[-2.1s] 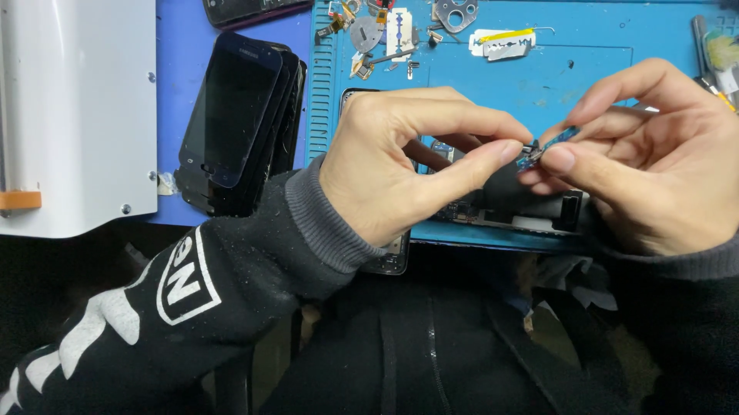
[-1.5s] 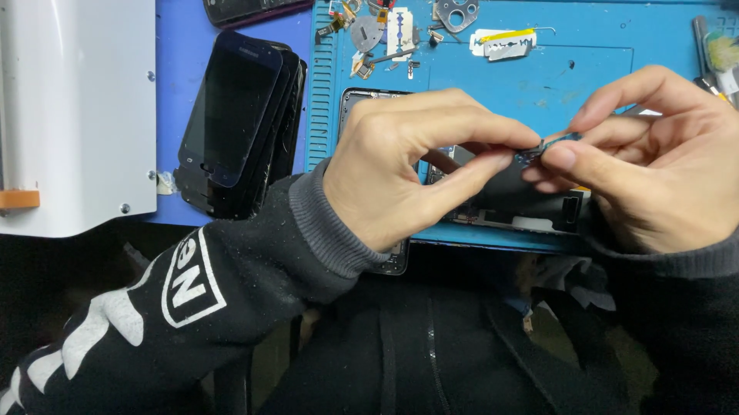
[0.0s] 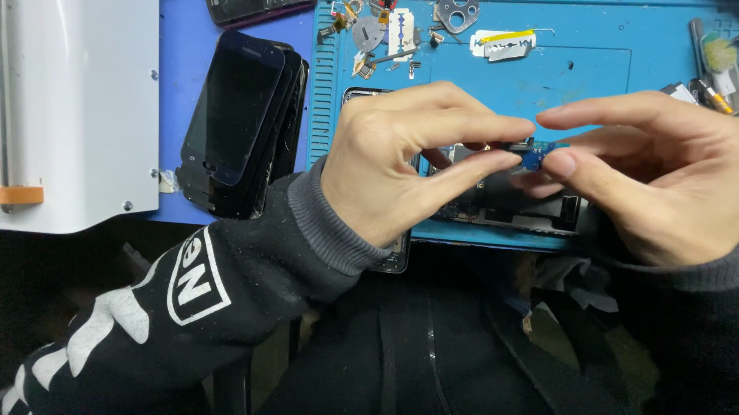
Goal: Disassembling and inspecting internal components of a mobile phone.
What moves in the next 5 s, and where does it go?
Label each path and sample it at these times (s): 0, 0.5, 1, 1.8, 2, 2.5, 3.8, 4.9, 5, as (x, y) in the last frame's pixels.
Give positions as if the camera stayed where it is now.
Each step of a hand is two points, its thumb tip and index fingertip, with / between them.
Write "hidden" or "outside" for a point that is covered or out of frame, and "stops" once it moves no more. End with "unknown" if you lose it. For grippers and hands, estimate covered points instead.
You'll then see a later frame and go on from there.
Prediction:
small blue charging-port circuit board: (527, 151) (524, 156) (530, 139) (536, 149) (546, 172) (550, 180) (600, 165) (642, 160) (643, 159)
left hand: (506, 160)/(527, 129) (507, 162)/(508, 135) (520, 177)/(522, 102) (507, 185)/(513, 111) (495, 148)/(506, 117) (525, 181)/(506, 184) (579, 181)/(570, 175) (625, 184)/(613, 174) (615, 185)/(611, 171)
right hand: (562, 151)/(563, 111) (557, 152)/(537, 132) (564, 143)/(586, 105) (572, 177)/(564, 136) (591, 196)/(597, 163) (582, 215)/(564, 188) (620, 179)/(641, 129) (616, 208)/(679, 138) (617, 209)/(680, 133)

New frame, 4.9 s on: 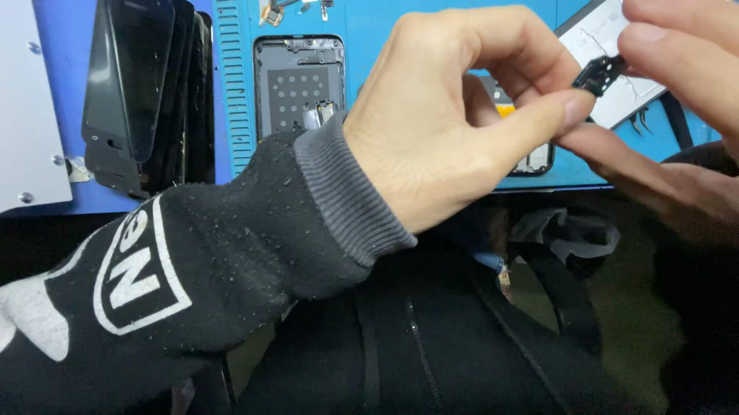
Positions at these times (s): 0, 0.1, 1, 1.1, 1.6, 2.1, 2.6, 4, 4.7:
small blue charging-port circuit board: (598, 75) (599, 72) (533, 69) (522, 74) (505, 106) (512, 105) (503, 118) (497, 72) (503, 110)
left hand: (578, 103)/(566, 94) (567, 105)/(563, 91) (480, 99)/(488, 47) (469, 99)/(485, 36) (473, 108)/(461, 79) (474, 110)/(453, 90) (481, 112)/(470, 98) (476, 58)/(474, 75) (498, 75)/(476, 67)
right hand: (579, 139)/(637, 39) (579, 141)/(638, 34) (519, 98)/(546, 34) (524, 98)/(544, 38) (536, 149)/(519, 95) (522, 141)/(548, 77) (555, 153)/(519, 101) (520, 84)/(529, 49) (521, 114)/(526, 92)

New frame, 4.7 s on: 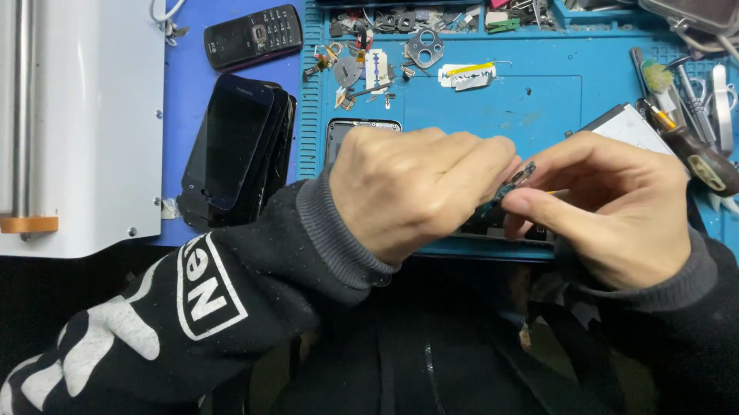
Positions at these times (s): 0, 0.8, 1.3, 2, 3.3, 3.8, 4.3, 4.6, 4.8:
small blue charging-port circuit board: (508, 188) (535, 140) (532, 150) (529, 149) (524, 153) (521, 150) (514, 152) (511, 154) (503, 163)
left hand: (501, 167)/(485, 161) (503, 179)/(516, 149) (503, 168)/(526, 138) (501, 157)/(522, 131) (499, 157)/(514, 136) (500, 160)/(518, 132) (499, 164)/(513, 97) (496, 167)/(507, 108) (485, 134)/(485, 103)
right hand: (525, 189)/(529, 172) (525, 160)/(540, 139) (539, 153)/(564, 133) (534, 160)/(558, 136) (525, 162)/(553, 146) (521, 168)/(549, 153) (513, 176)/(542, 159) (511, 181)/(535, 158) (524, 168)/(572, 146)

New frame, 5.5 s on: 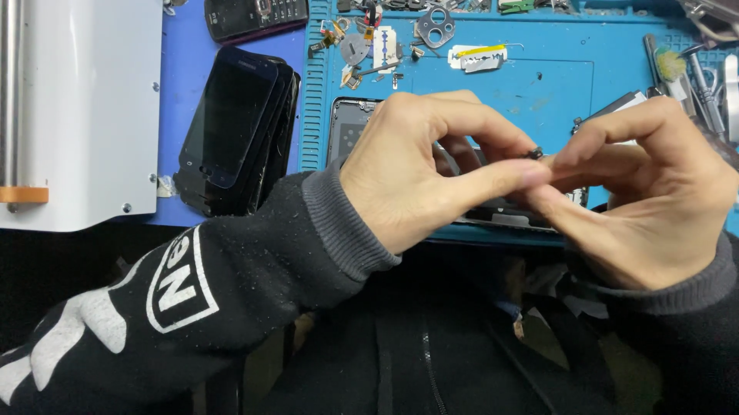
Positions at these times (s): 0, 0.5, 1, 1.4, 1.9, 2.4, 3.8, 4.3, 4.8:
small blue charging-port circuit board: (533, 156) (540, 145) (548, 155) (521, 164) (509, 269) (528, 298) (622, 217) (607, 211) (600, 208)
left hand: (532, 175)/(527, 159) (517, 158)/(518, 148) (522, 164)/(524, 149) (528, 174)/(524, 159) (511, 273)/(501, 267) (526, 306)/(508, 298) (570, 233)/(589, 186) (571, 227)/(588, 177) (565, 225)/(591, 175)
right hand: (532, 185)/(584, 144) (549, 162)/(601, 111) (562, 153)/(560, 155) (563, 165)/(564, 167) (527, 292)/(537, 261) (580, 366)/(541, 318) (636, 267)/(641, 237) (626, 254)/(621, 233) (619, 244)/(612, 217)

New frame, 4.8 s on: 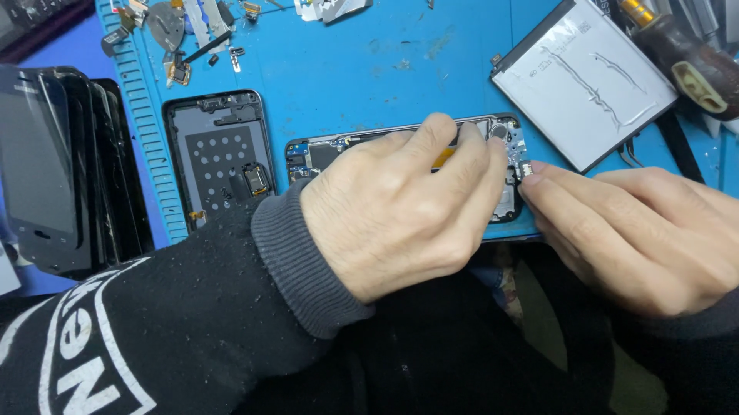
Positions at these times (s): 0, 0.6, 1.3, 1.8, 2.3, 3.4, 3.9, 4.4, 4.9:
small blue charging-port circuit board: (520, 159) (513, 160) (509, 157) (508, 152) (498, 144) (509, 152) stops
left hand: (474, 195)/(491, 129) (466, 182)/(490, 121) (460, 178)/(476, 123) (462, 179)/(479, 124) (472, 183)/(492, 121) (465, 189)/(489, 127) (464, 188)/(490, 129) stops
right hand: (548, 195)/(532, 169) (544, 198)/(530, 173) (539, 194)/(522, 168) (530, 189)/(522, 163) (523, 190)/(516, 161) (583, 199)/(547, 177) (567, 204)/(516, 171) (571, 197)/(526, 168) (571, 210)/(522, 184)

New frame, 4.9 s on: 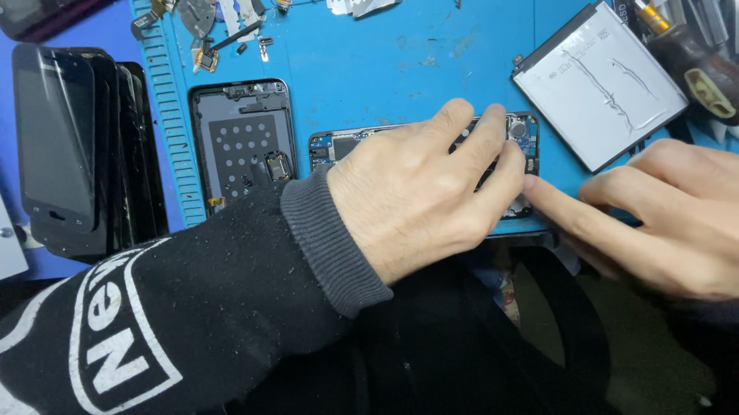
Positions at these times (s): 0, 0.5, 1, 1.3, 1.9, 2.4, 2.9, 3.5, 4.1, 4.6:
right hand: (585, 215)/(538, 187) (583, 214)/(531, 183) (546, 188)/(572, 139) (535, 190)/(545, 133) (532, 188)/(535, 116) (543, 180)/(541, 119) (573, 200)/(578, 154) (557, 216)/(524, 182) (563, 228)/(532, 191) (582, 213)/(534, 174)

